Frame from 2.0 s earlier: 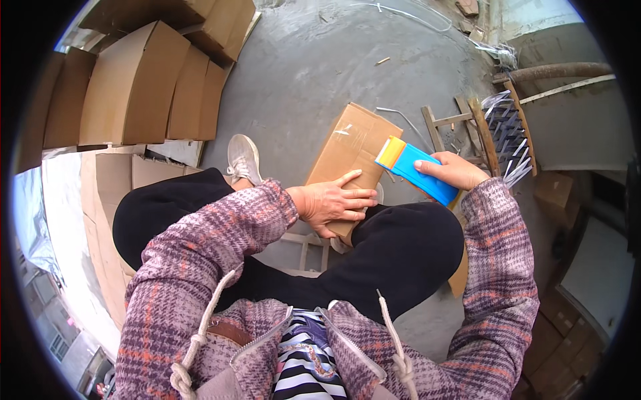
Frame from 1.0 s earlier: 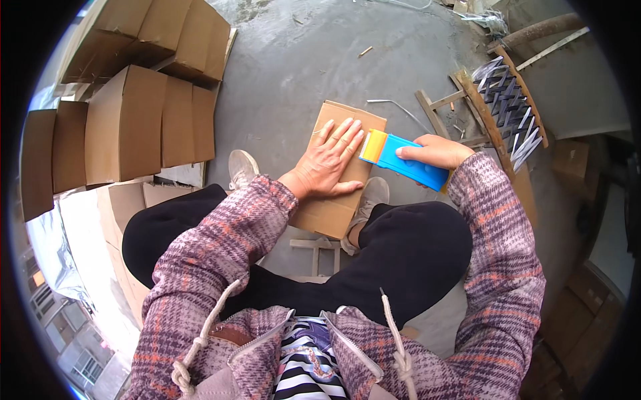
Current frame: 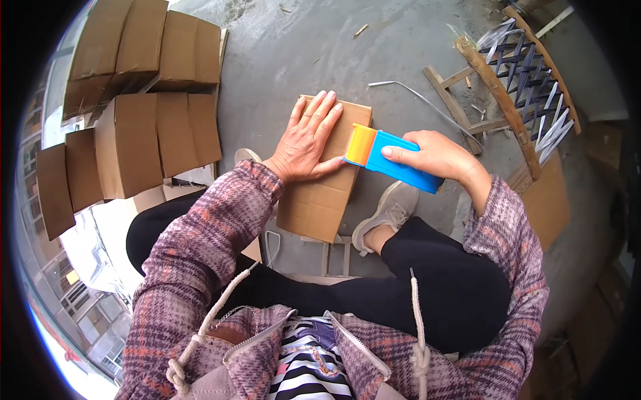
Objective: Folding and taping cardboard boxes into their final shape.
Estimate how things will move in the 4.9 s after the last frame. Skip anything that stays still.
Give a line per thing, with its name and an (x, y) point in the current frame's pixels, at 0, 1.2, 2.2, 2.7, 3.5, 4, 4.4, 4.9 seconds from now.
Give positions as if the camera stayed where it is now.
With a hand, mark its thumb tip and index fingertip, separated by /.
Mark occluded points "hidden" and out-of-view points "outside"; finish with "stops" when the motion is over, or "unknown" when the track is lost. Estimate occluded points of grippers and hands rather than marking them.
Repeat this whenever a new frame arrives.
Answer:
blue and orange tape dispenser: (394, 158) (398, 155) (395, 150) (399, 150) (396, 152) (402, 164) (421, 171) (396, 156)
right hand: (386, 154)/(407, 159) (389, 150)/(409, 156) (385, 142)/(409, 150) (388, 140)/(408, 152) (385, 147)/(408, 150) (400, 163)/(414, 165) (425, 171)/(431, 166) (379, 148)/(407, 154)

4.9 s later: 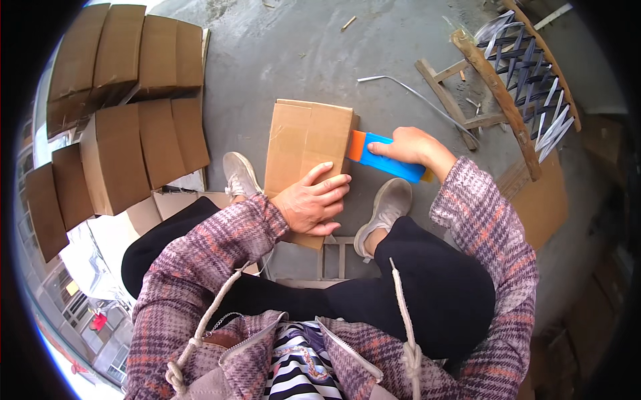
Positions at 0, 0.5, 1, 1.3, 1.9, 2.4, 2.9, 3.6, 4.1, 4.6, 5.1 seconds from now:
small brown cardboard box: (307, 168) (312, 161) (321, 163) (330, 148) (305, 157) (305, 157) (305, 157) (305, 157) (306, 149) (295, 159) (298, 164)
blue and orange tape dispenser: (387, 156) (385, 151) (387, 88) (399, 74) (346, 168) (334, 202) (334, 194) (330, 193) (336, 190) (337, 188) (337, 185)
left hand: (335, 225)/(332, 207) (335, 224)/(349, 201) (301, 141)/(292, 121) (308, 116)/(294, 97) (253, 135)/(280, 131) (260, 162)/(264, 168) (275, 150)/(281, 155) (283, 150)/(287, 154) (302, 155)/(302, 156) (296, 169)/(299, 162) (326, 225)/(342, 222)
right hand: (368, 149)/(398, 152) (374, 142)/(396, 146) (365, 96)/(393, 99) (379, 83)/(406, 86) (358, 215)/(371, 145) (328, 207)/(358, 194) (323, 196)/(366, 195) (318, 195)/(362, 192) (322, 189)/(364, 187) (321, 185)/(361, 183) (317, 180)/(355, 178)

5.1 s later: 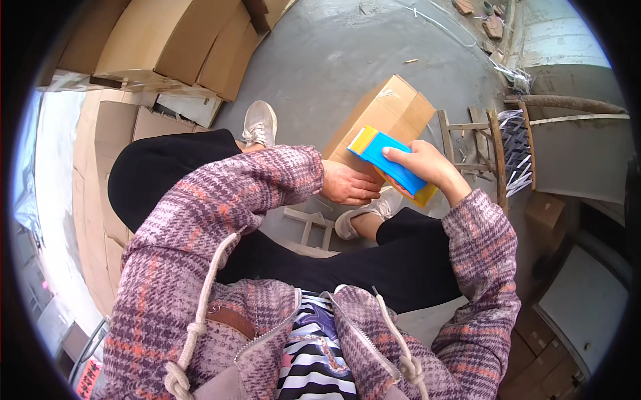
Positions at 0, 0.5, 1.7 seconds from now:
blue and orange tape dispenser: (391, 164) (389, 166) (411, 188)
right hand: (385, 153)/(399, 165) (383, 158)/(398, 172) (409, 186)/(415, 186)

